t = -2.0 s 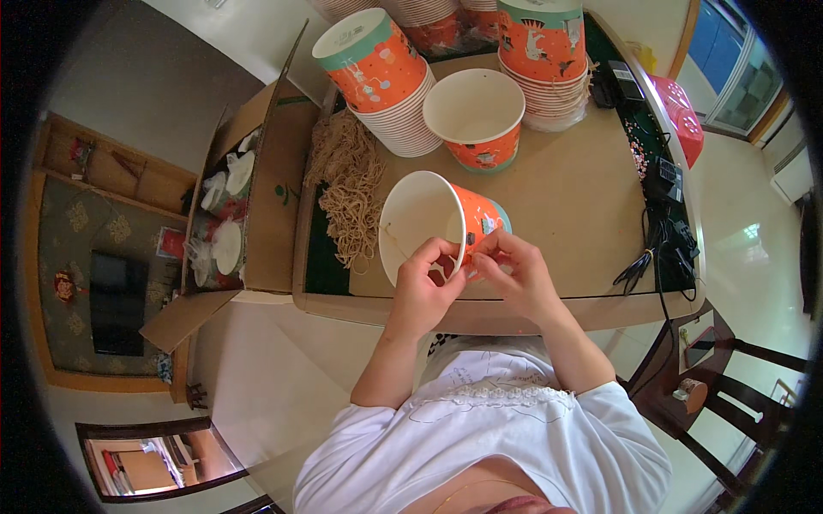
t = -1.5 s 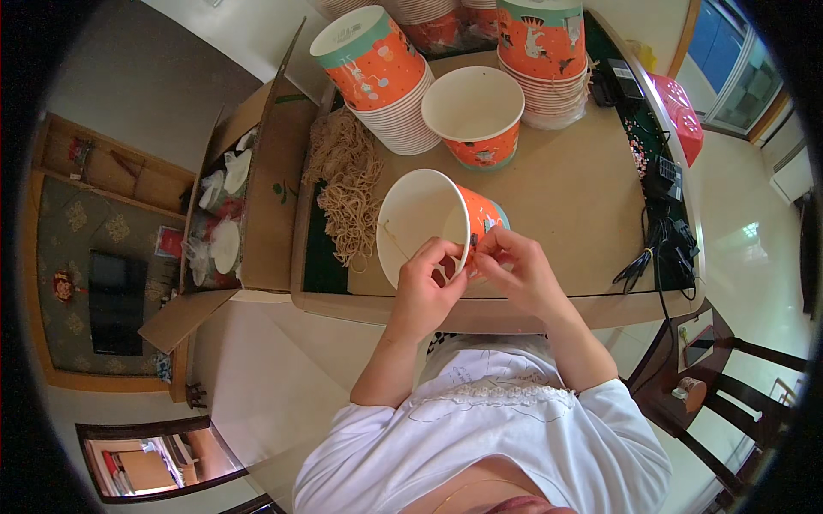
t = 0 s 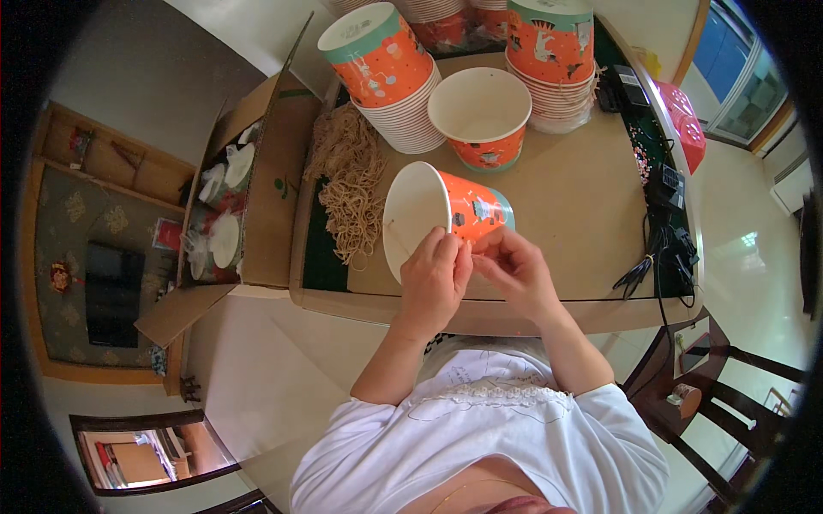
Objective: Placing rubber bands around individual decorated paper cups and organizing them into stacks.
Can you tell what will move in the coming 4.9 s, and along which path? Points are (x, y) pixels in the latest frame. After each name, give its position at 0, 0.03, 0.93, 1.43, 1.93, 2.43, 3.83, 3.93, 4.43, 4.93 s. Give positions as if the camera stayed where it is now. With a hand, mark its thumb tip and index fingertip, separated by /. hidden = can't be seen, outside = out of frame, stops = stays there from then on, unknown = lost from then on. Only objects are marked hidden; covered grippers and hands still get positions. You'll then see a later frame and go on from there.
orange decorated paper cup: (444, 216) (444, 216) (445, 214) (445, 214) (446, 214) (444, 214) (423, 233) (424, 229) (429, 217) (425, 214)
tan twine string: (403, 244) (403, 244) (404, 250) (404, 250) (408, 242) (406, 243) (395, 267) (397, 259) (395, 245) (390, 245)
left hand: (468, 247)/(458, 249) (468, 247)/(458, 248) (469, 249)/(460, 250) (469, 252)/(460, 249) (467, 261)/(469, 235) (469, 263)/(468, 238) (470, 249)/(465, 239) (476, 254)/(470, 236) (468, 257)/(469, 230) (467, 250)/(476, 230)
right hand: (476, 258)/(477, 254) (475, 258)/(476, 254) (478, 255)/(478, 255) (478, 258)/(479, 256) (483, 249)/(489, 245) (485, 246)/(491, 243) (484, 246)/(485, 241) (484, 243)/(486, 239) (479, 240)/(479, 238) (481, 243)/(479, 243)

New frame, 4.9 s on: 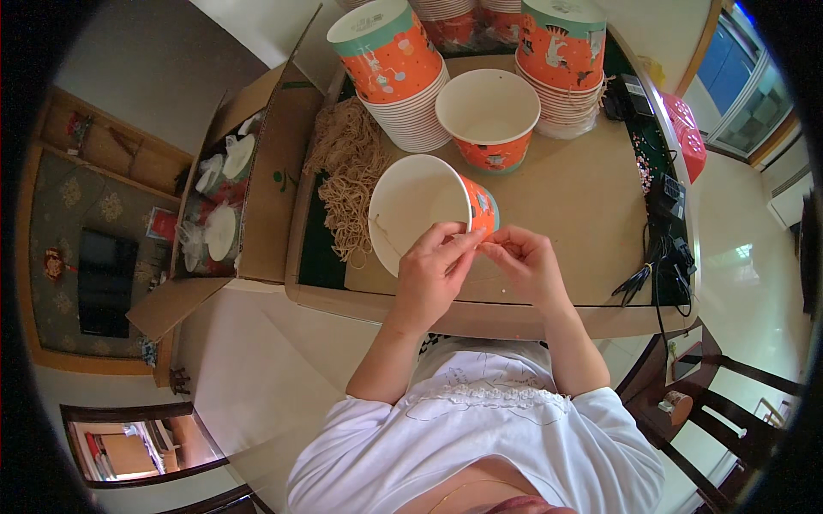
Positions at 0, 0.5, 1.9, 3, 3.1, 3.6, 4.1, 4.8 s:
orange decorated paper cup: (430, 213) (429, 211) (429, 218) (431, 220) (429, 219) (429, 219) (428, 223) (448, 238)
tan twine string: (392, 244) (397, 236) (394, 243) (398, 247) (394, 242) (393, 244) (396, 254) (423, 264)
left hand: (471, 252)/(481, 233) (477, 253)/(474, 246) (467, 257)/(466, 228) (474, 260)/(475, 230) (469, 258)/(469, 230) (467, 253)/(468, 230) (473, 244)/(473, 238) (488, 220)/(491, 222)
right hand: (485, 245)/(482, 245) (490, 250)/(489, 248) (483, 243)/(490, 238) (484, 244)/(489, 240) (484, 243)/(490, 237) (478, 244)/(484, 237) (488, 241)/(492, 235) (499, 253)/(494, 246)

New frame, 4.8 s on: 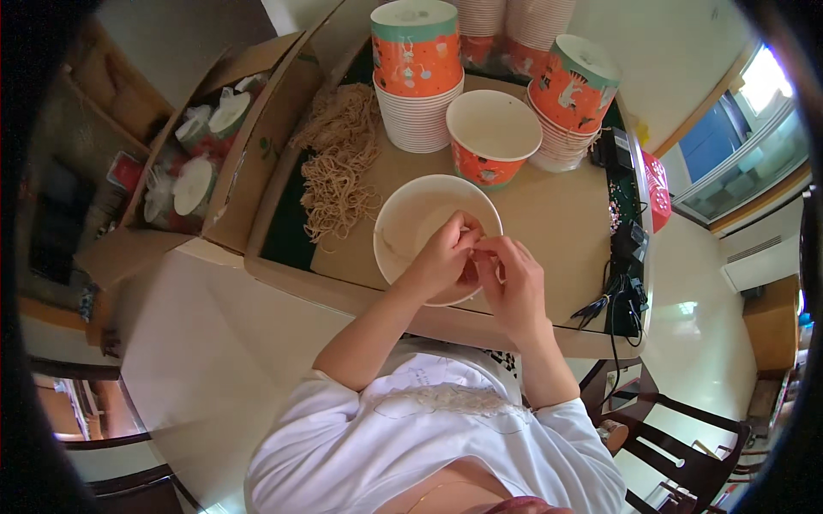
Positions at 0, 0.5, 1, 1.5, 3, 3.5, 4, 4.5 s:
orange decorated paper cup: (436, 236) (427, 222) (434, 222) (438, 209) (429, 218) (425, 232) stops
tan twine string: (406, 257) (478, 220) (479, 222) (482, 227) (477, 221) (470, 236) (464, 234) (463, 238)
left hand: (475, 227)/(476, 230) (475, 215)/(469, 212) (474, 221)/(469, 215) (481, 244)/(487, 236) (482, 251)/(476, 249) (467, 225)/(466, 237) (460, 235)/(460, 238) (458, 239)/(460, 238)
right hand: (485, 258)/(482, 251) (501, 224)/(497, 213) (492, 230)/(492, 222) (493, 216)/(494, 214) (486, 236)/(485, 229) (477, 240)/(480, 237) (471, 243)/(469, 229) (469, 244)/(470, 240)

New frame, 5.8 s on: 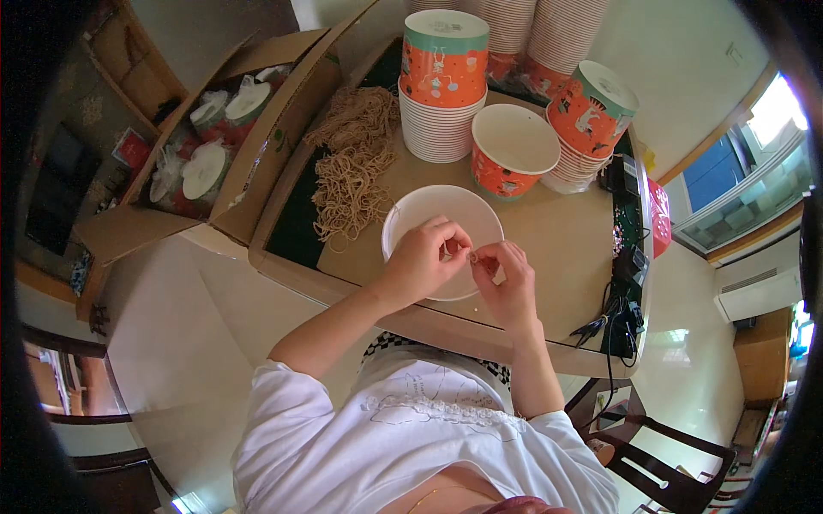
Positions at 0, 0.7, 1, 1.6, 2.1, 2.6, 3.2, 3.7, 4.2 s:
orange decorated paper cup: (442, 239) (442, 253) (441, 253) (442, 254) (443, 254) (442, 255) (452, 299) (453, 281) (497, 267)
tan twine string: (471, 253) (470, 251) (469, 250) (468, 245) (466, 250) (468, 254) (492, 251) (476, 254) (467, 248)
left hand: (466, 252)/(464, 248) (465, 252)/(461, 247) (465, 251)/(461, 245) (464, 253)/(465, 237) (460, 241)/(456, 239) (462, 255)/(458, 249) (466, 246)/(466, 251) (444, 207)/(449, 213) (451, 255)/(454, 245)
right hand: (475, 262)/(480, 260) (471, 260)/(477, 256) (474, 258)/(479, 256) (476, 257)/(481, 255) (478, 257)/(482, 258) (474, 259)/(480, 255) (507, 257)/(512, 254) (500, 255)/(503, 244) (547, 233)/(549, 228)

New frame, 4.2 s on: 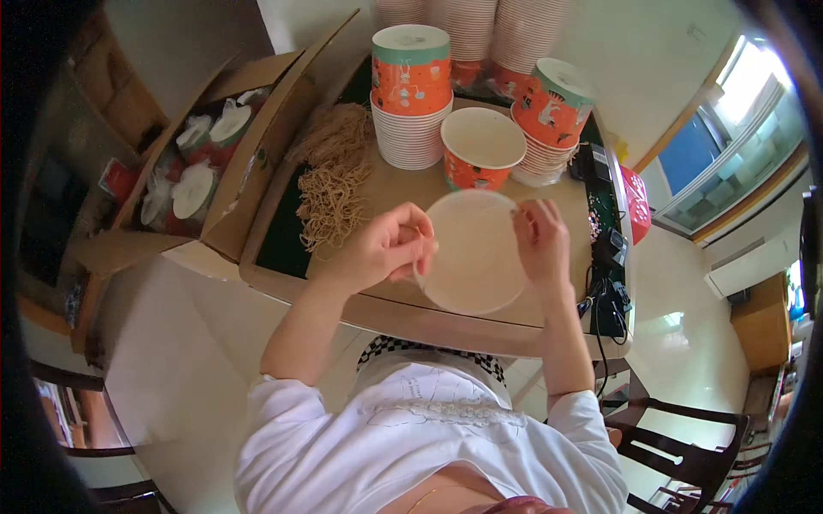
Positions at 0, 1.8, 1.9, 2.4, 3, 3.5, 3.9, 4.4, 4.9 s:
orange decorated paper cup: (473, 252) (580, 32) (580, 38) (579, 45) (553, 71) (560, 78) (554, 100) stops
orange decorated paper cup: (482, 149) (482, 149) (482, 149) (482, 149) (482, 149) (480, 167) (485, 190) (489, 222) (472, 229)
left hand: (428, 243)/(430, 234) (542, 30)/(544, 33) (541, 41)/(537, 43) (548, 61)/(542, 59) (499, 167)/(507, 151) (491, 197)/(494, 190) (483, 233)/(482, 226) (390, 266)/(380, 247) (341, 252)/(337, 252)
right hand: (518, 217)/(520, 213) (615, 86)/(616, 83) (614, 94)/(614, 86) (611, 94)/(611, 87) (596, 81)/(601, 57) (576, 66)/(575, 48) (562, 105)/(557, 85) (526, 203)/(525, 191) (530, 236)/(525, 222)

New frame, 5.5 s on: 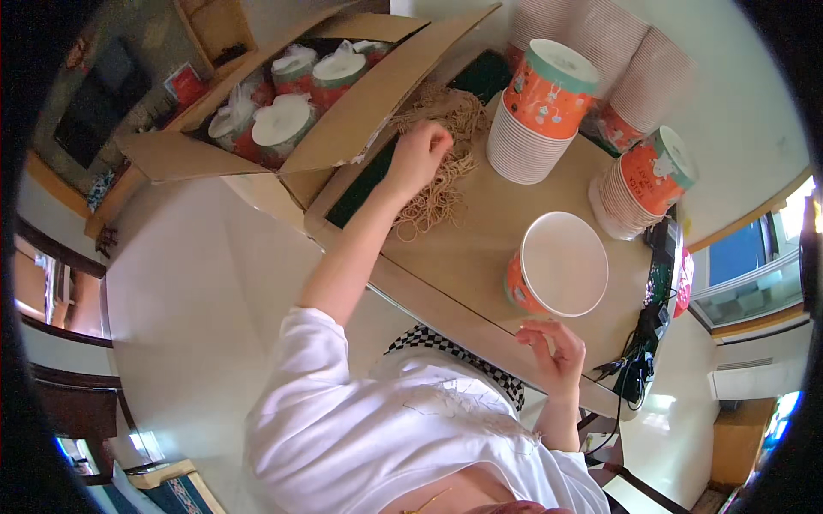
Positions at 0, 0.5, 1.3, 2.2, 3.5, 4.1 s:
orange decorated paper cup: (558, 265) (558, 265) (558, 265) (554, 266) (508, 244) (502, 250)
tan twine string: (440, 173) (446, 203) (547, 279) (647, 345) (600, 321) (594, 322)
left hand: (447, 151)/(446, 150) (445, 188)/(443, 185) (538, 280)/(544, 272) (559, 328)/(569, 314) (532, 293)/(537, 278) (542, 289)/(546, 282)
right hand: (533, 334)/(526, 327) (522, 345)/(516, 334) (535, 322)/(558, 282) (646, 350)/(648, 350) (554, 295)/(560, 293) (553, 295)/(556, 290)

